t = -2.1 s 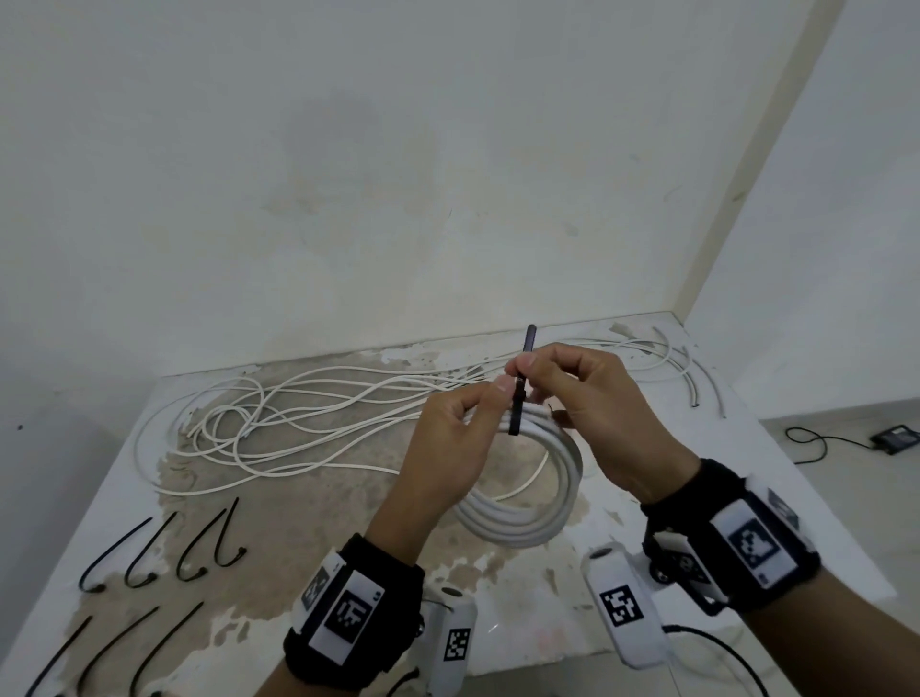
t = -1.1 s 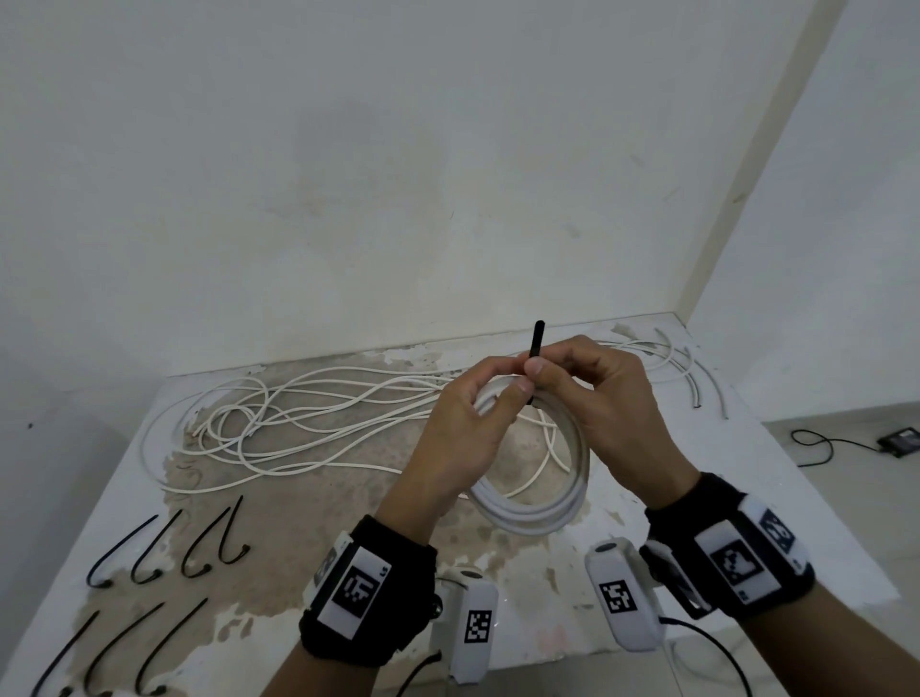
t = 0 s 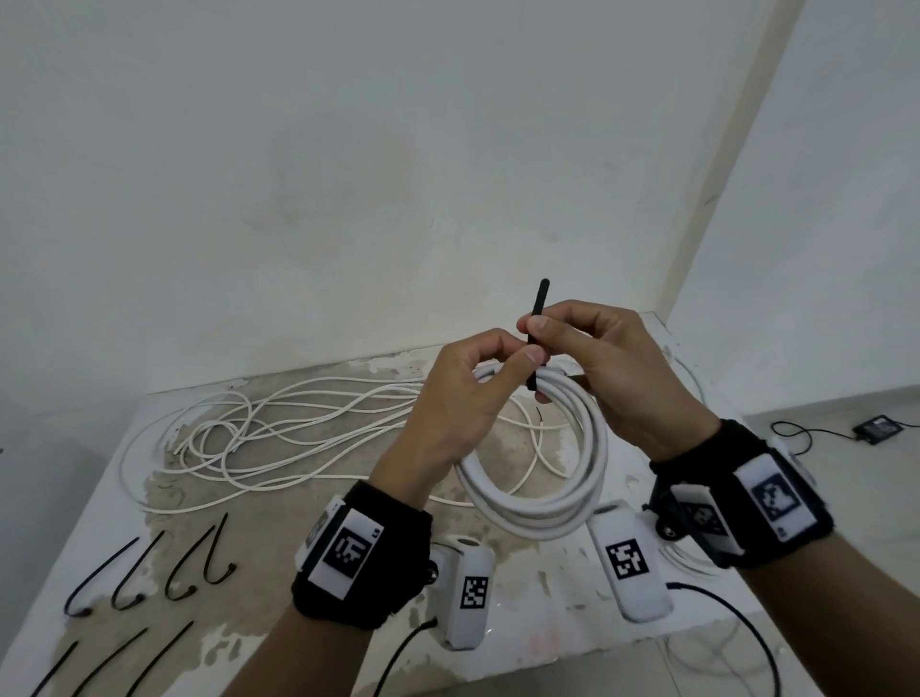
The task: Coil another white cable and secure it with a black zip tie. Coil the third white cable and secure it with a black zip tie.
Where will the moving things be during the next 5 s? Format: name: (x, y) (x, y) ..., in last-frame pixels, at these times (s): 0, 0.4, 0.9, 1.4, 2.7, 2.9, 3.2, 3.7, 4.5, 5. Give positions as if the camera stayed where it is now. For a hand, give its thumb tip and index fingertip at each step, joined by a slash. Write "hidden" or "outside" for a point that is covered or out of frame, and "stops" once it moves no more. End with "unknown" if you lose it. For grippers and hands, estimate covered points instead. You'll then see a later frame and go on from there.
white cable: (535, 453) (532, 423) (531, 398) (545, 427) (703, 466) (709, 489) (721, 512) (683, 513) (698, 527) (698, 527)
black zip tie: (536, 331) (495, 317) (502, 332) (544, 348) (659, 378) (669, 411) (698, 455) (671, 468) stops
white cable: hidden hidden hidden hidden hidden hidden hidden hidden (565, 342) (439, 403)
left hand: (532, 346)/(537, 369) (500, 331)/(493, 340) (511, 347)/(524, 376) (553, 382)/(539, 403) (673, 386)/(685, 423) (681, 419)/(689, 449) (656, 494)/(652, 499) (579, 452)/(582, 452) (563, 339)/(567, 351) (389, 300)/(411, 308)
right hand: (530, 321)/(524, 337) (552, 343)/(524, 383) (528, 419)/(496, 383) (568, 355)/(557, 354) (737, 429)/(707, 440) (750, 459)/(718, 468) (766, 498)/(740, 495) (677, 508)/(699, 485) (633, 444)/(635, 431) (490, 450)/(511, 472)

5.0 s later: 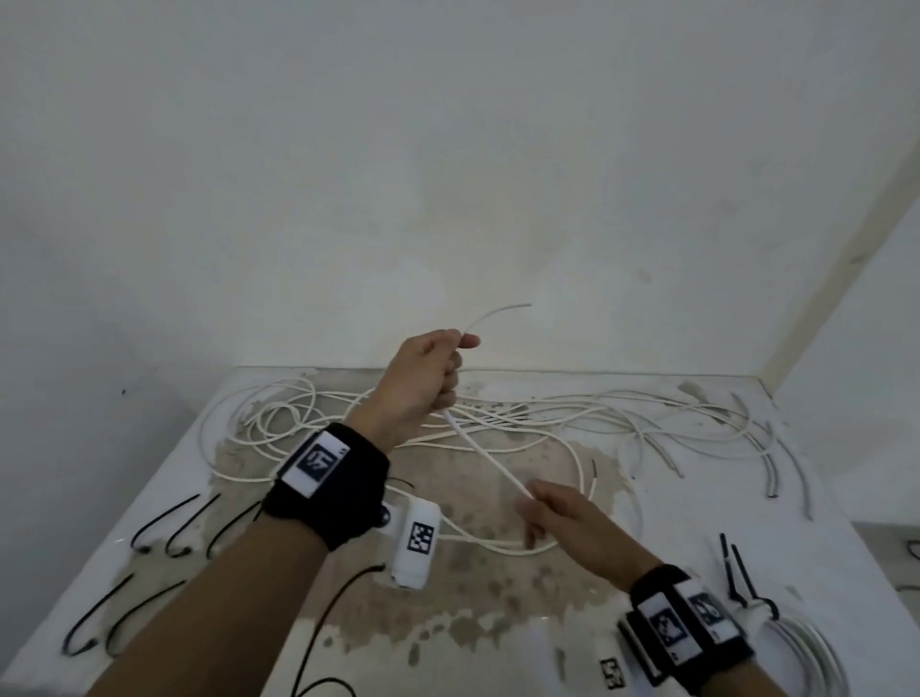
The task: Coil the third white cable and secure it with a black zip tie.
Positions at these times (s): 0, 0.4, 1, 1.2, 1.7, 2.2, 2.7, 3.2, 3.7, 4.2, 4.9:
white cable: (474, 443) (480, 478) (444, 446) (490, 354) (437, 444) (436, 460) (435, 421) (412, 437) (410, 445) (408, 432) (377, 384)
left hand: (442, 328)/(463, 339) (414, 379)/(438, 395) (393, 359)/(420, 374) (430, 376)/(460, 391) (424, 366)/(452, 356) (400, 406)/(382, 421) (422, 386)/(454, 415) (406, 371)/(438, 379) (367, 370)/(383, 392) (412, 404)/(442, 405) (388, 315)/(421, 311)
right hand: (522, 506)/(540, 535) (604, 413)/(610, 429) (557, 387)/(575, 423) (519, 352)/(513, 379) (444, 478)/(432, 509) (540, 435)/(604, 464) (463, 388)/(460, 417) (425, 497)/(421, 522) (566, 428)/(619, 459) (481, 378)/(456, 390) (384, 482)/(370, 492)

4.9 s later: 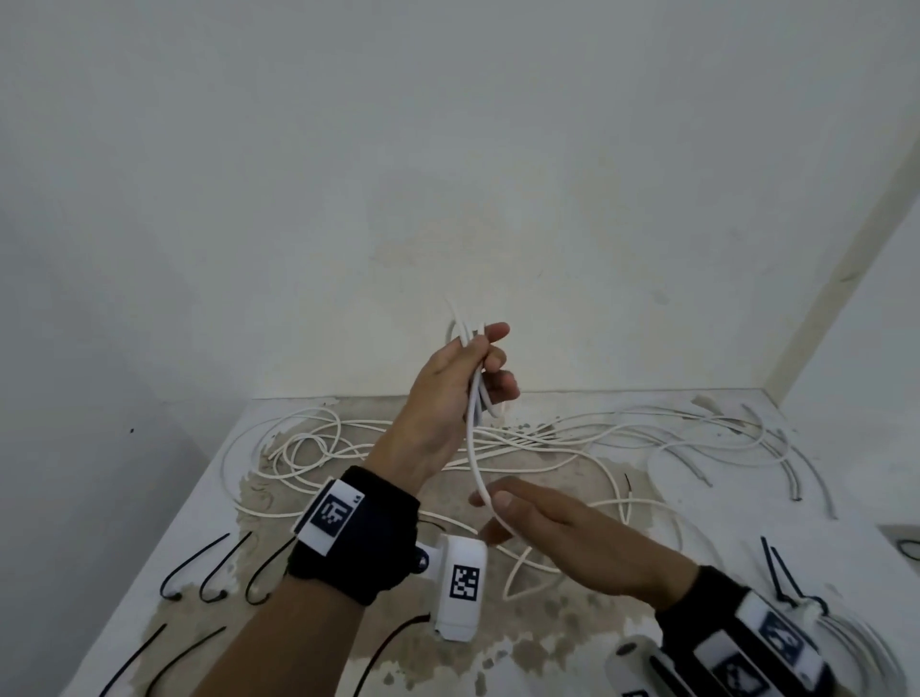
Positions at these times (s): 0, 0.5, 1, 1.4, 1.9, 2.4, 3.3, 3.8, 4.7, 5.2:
white cable: (476, 402) (495, 405) (469, 454) (492, 459) (507, 459) (528, 484) (537, 493) (540, 493) (551, 474) (438, 463)
left hand: (482, 337)/(511, 333) (485, 343)/(507, 353) (452, 399)/(464, 424) (495, 415)/(529, 437) (475, 403)/(477, 419) (496, 447)/(516, 449) (527, 421)/(522, 453) (497, 401)/(527, 431) (523, 409)/(533, 441) (414, 392)/(421, 426)
right hand: (497, 496)/(473, 509) (541, 541)/(550, 599) (632, 484)/(656, 496) (562, 386)/(562, 393) (529, 488)/(518, 502) (560, 465)/(545, 482) (572, 451)/(549, 466) (571, 455)/(554, 454) (569, 445)/(555, 432) (630, 423)/(645, 461)

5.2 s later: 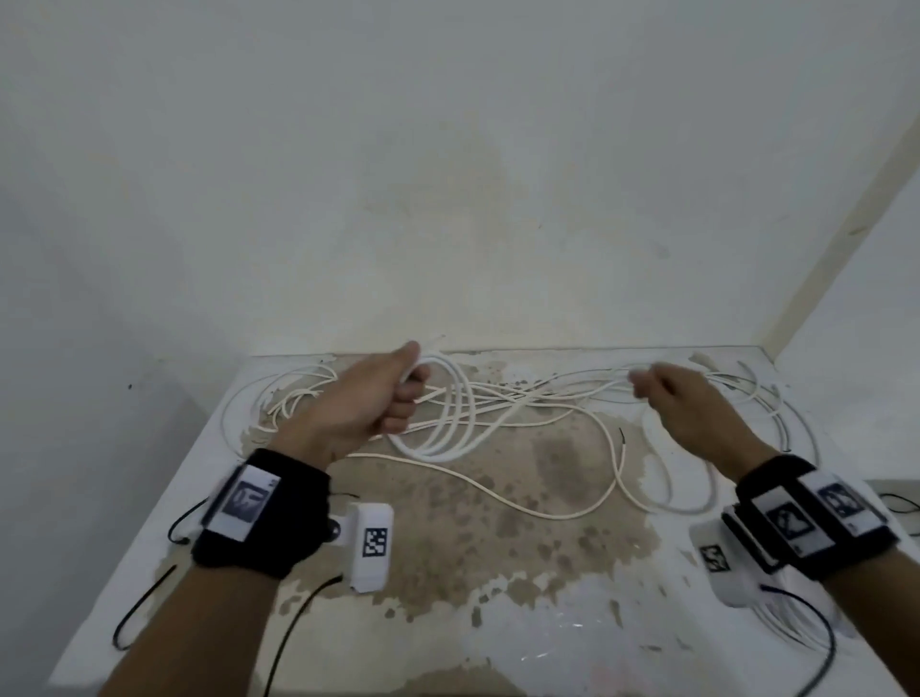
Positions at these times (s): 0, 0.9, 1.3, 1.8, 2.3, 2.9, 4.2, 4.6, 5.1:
white cable: (436, 408) (460, 395) (499, 435) (561, 474) (558, 440) (569, 446) (481, 510) (439, 502) (477, 491)
black zip tie: (294, 509) (294, 509) (294, 509) (294, 509) (294, 509) (294, 509) (294, 509) (288, 498) (320, 497)
left hand: (411, 338)/(419, 371) (441, 334)/(435, 356) (491, 368)/(484, 399) (506, 346)/(546, 428) (537, 363)/(527, 398) (555, 367)/(563, 403) (476, 421)/(473, 442) (321, 504)/(329, 503) (331, 519)/(326, 522)
right hand: (628, 369)/(642, 407) (606, 514)/(611, 542) (647, 360)/(639, 381) (567, 351)/(532, 328) (564, 390)/(575, 349) (610, 370)/(586, 384) (493, 438)/(503, 488) (450, 446)/(458, 483) (496, 438)/(497, 475)

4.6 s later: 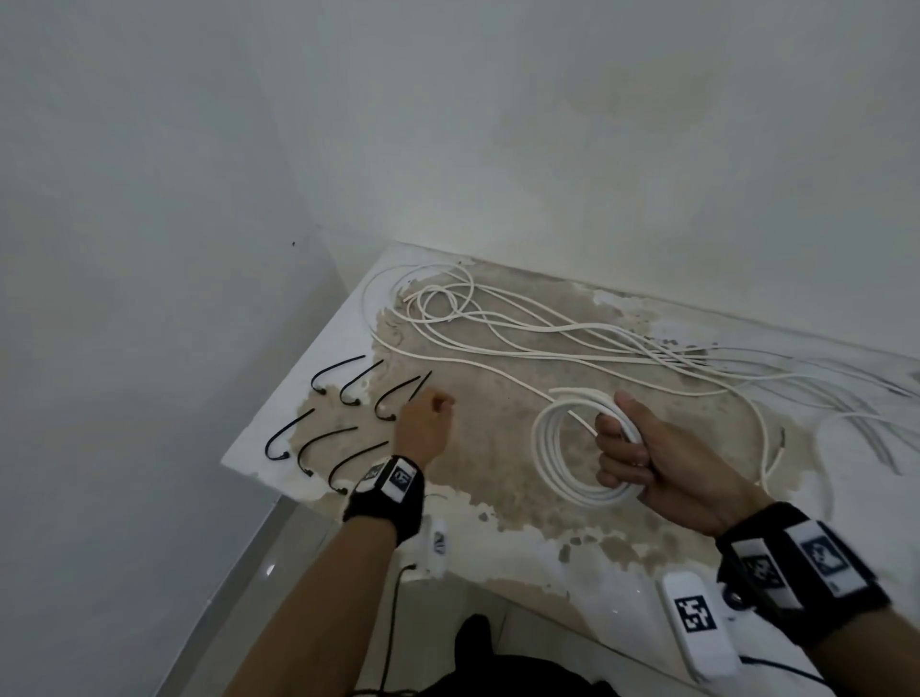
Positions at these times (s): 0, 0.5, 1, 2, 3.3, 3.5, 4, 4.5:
white cable: (586, 447) (624, 448) (722, 437) (775, 442) (788, 446) (799, 438) (814, 461) (837, 449)
black zip tie: (418, 387) (443, 394) (662, 479) (777, 445) (798, 390) (822, 381) (808, 373) (875, 376)
left hand: (447, 402)/(453, 403) (449, 418)/(444, 418) (665, 427)/(665, 449) (747, 452)/(775, 454) (795, 405)/(795, 427) (801, 390)/(815, 412) (796, 371)/(807, 425) (845, 366)/(845, 413)
right hand: (614, 394)/(616, 436) (663, 400)/(656, 441) (758, 404)/(743, 457) (794, 444)/(777, 498) (810, 424)/(780, 464) (818, 419)/(778, 438) (849, 414)/(801, 403) (905, 391)/(844, 425)

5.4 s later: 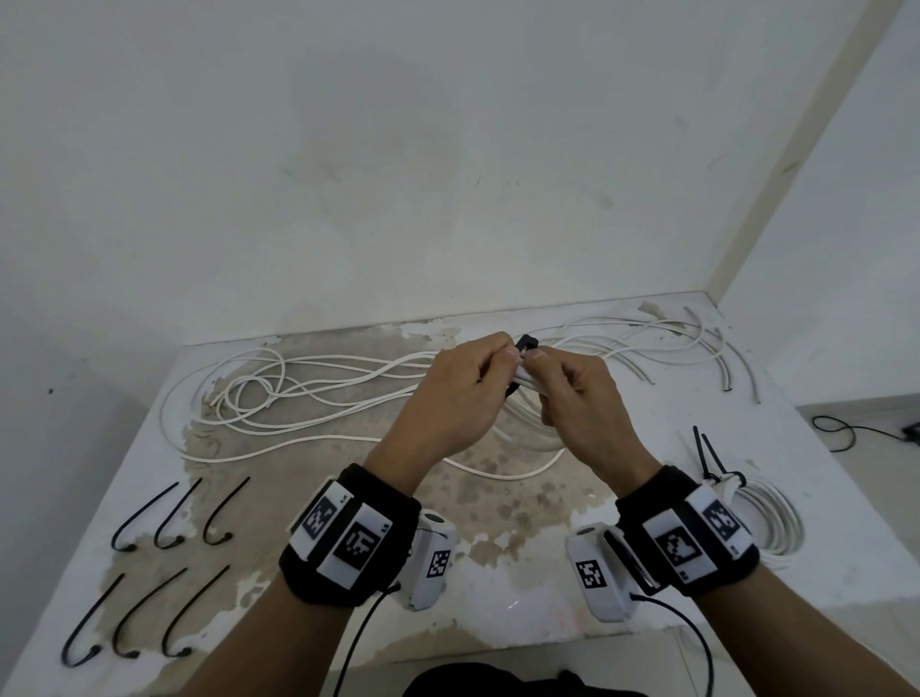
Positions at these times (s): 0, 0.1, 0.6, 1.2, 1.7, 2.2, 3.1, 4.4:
white cable: (525, 407) (524, 407) (519, 407) (513, 403) (510, 415) (505, 443) (514, 422) (524, 453)
black zip tie: (523, 352) (523, 352) (516, 357) (513, 372) (505, 392) (498, 401) (526, 359) (534, 367)
left hand: (509, 345)/(504, 380) (507, 346)/(502, 381) (502, 351)/(495, 388) (495, 366)/(493, 396) (510, 371)/(514, 377) (504, 355)/(510, 373) (488, 329)/(510, 351) (532, 345)/(548, 371)
right hand: (536, 350)/(523, 396) (534, 348)/(521, 393) (527, 353)/(519, 398) (519, 372)/(495, 393) (507, 386)/(500, 413) (511, 391)/(488, 412) (540, 348)/(508, 382) (532, 339)/(524, 367)

